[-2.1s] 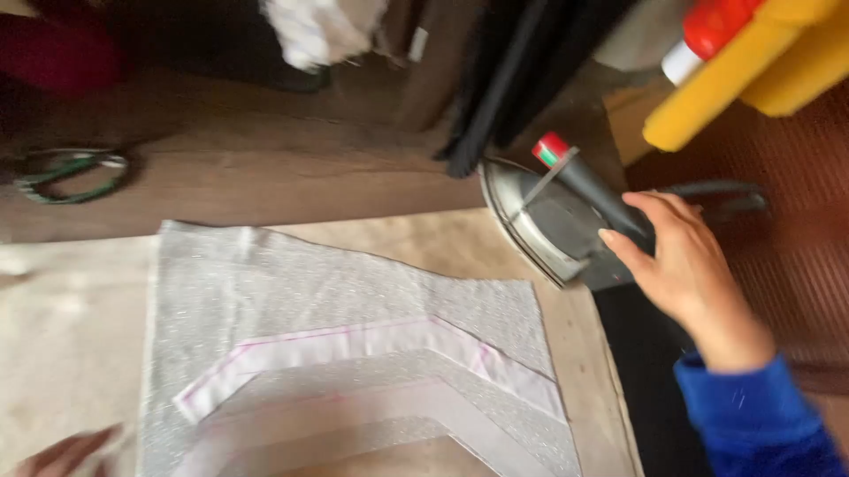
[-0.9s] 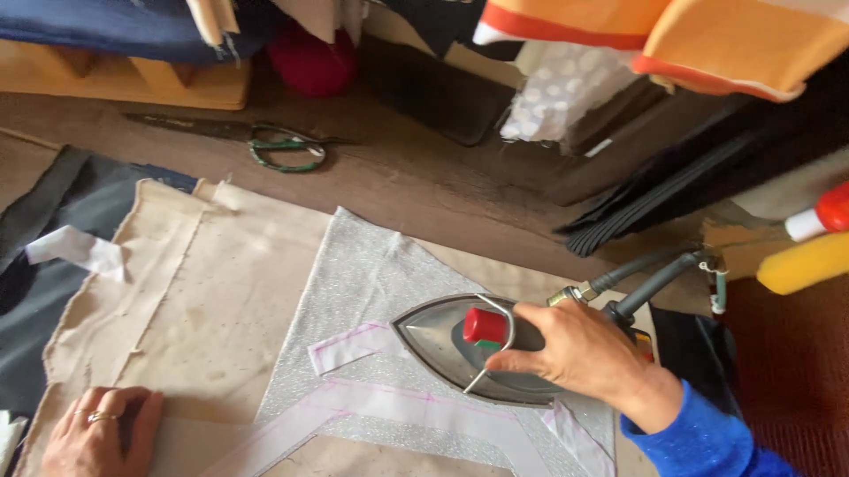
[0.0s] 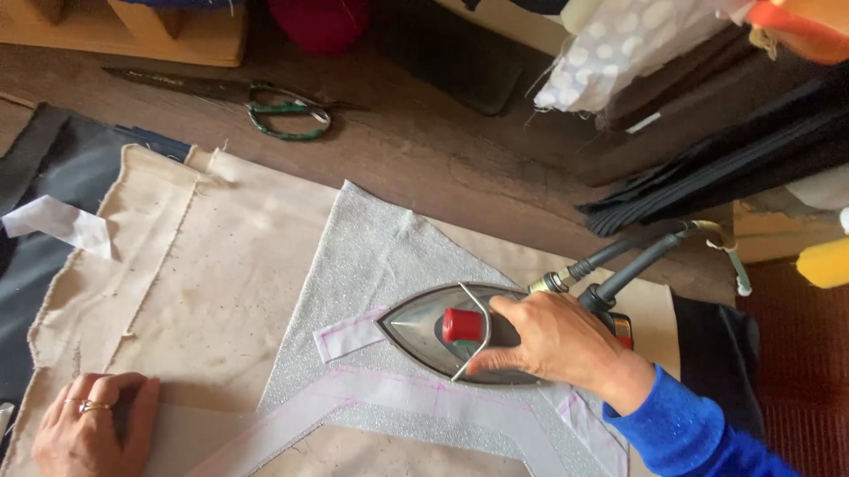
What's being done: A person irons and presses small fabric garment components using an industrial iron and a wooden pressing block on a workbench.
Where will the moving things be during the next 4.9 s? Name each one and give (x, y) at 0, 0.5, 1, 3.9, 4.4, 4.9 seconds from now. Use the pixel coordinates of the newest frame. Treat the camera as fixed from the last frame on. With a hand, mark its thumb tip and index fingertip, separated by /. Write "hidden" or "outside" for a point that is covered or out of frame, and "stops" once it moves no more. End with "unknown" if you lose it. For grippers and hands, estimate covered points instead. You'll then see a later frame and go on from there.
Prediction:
industrial steam iron with red knob: (478, 334) (476, 335) (475, 336) (615, 417) (623, 437) (626, 450)
right hand: (464, 373)/(524, 333) (463, 362)/(521, 331) (461, 361)/(521, 333) (606, 404)/(636, 427) (617, 432)/(652, 461) (623, 463)/(642, 460)

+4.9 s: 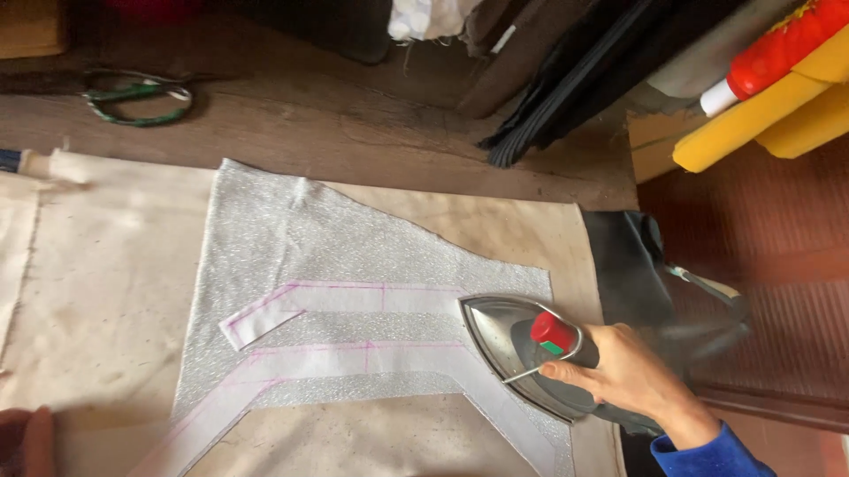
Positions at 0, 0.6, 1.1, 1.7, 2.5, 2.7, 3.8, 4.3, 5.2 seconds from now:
industrial steam iron with red knob: (547, 358) (543, 363) (548, 365) (535, 304) (302, 290) (300, 292) (522, 295) (542, 351) (532, 353)
left hand: (41, 410)/(37, 423) (43, 409)/(28, 415) (45, 412)/(33, 417) (48, 415)/(31, 420) (27, 417)/(19, 432) (28, 416)/(19, 433) unknown
right hand: (541, 369)/(561, 363) (539, 357)/(560, 359) (539, 353)/(548, 351) (532, 288)/(550, 297) (285, 331)/(335, 281) (287, 333)/(336, 280) (516, 270)/(560, 300) (532, 341)/(563, 347) (528, 355)/(530, 337)

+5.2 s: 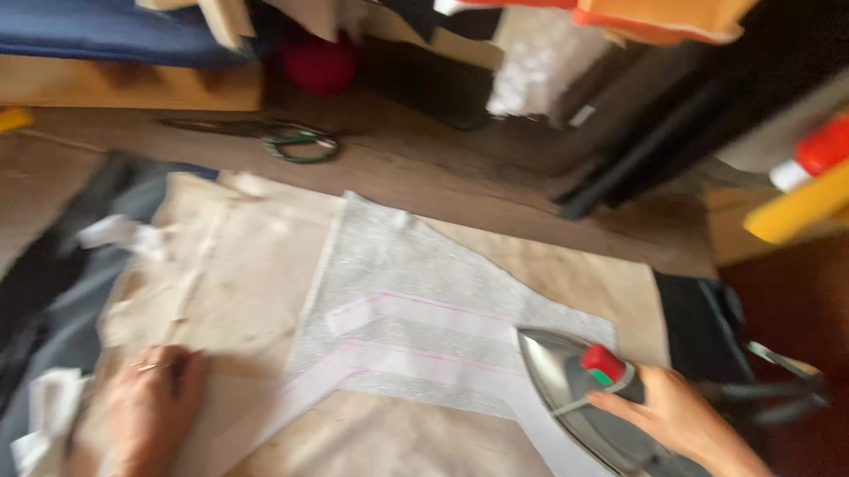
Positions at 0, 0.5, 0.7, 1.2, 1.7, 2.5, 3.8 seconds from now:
industrial steam iron with red knob: (597, 397) (592, 394) (590, 393) (589, 386) (587, 384) (580, 368) (589, 373)
short white angled interfacing strip: (126, 235) (126, 235) (126, 235) (126, 235) (126, 235) (134, 237) (178, 402)
left hand: (198, 359)/(188, 363) (198, 357)/(188, 362) (174, 366)/(180, 360) outside outside (117, 260)/(138, 232) (184, 418)/(194, 385)
right hand: (592, 397)/(596, 383) (595, 392)/(601, 374) (595, 392)/(601, 379) (596, 388)/(612, 381) (596, 388)/(606, 378) (597, 385)/(615, 371) (605, 380)/(617, 375)

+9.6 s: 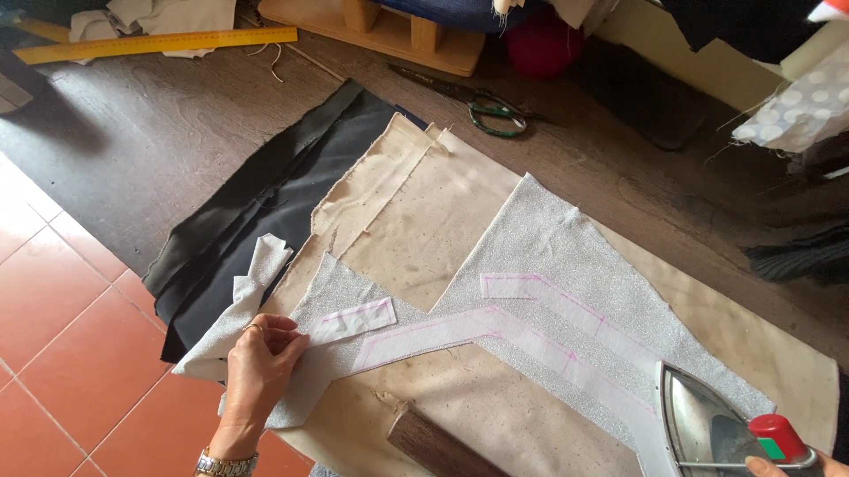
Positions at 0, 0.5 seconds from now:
left hand: (305, 338)/(297, 334) (295, 332)/(278, 340)
right hand: (741, 457)/(768, 453) outside/(828, 425)

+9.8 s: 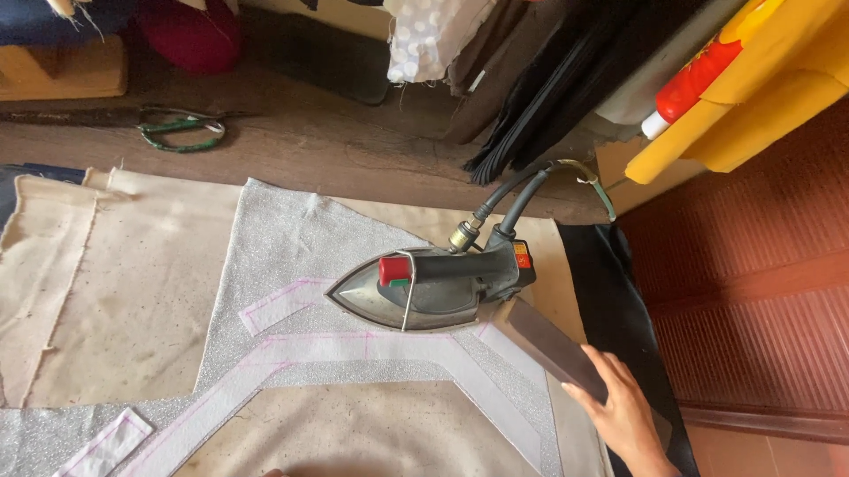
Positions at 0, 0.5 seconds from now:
dark wooden pressing block: (573, 364) (547, 371)
right hand: (567, 383)/(582, 345) (557, 379)/(566, 333)

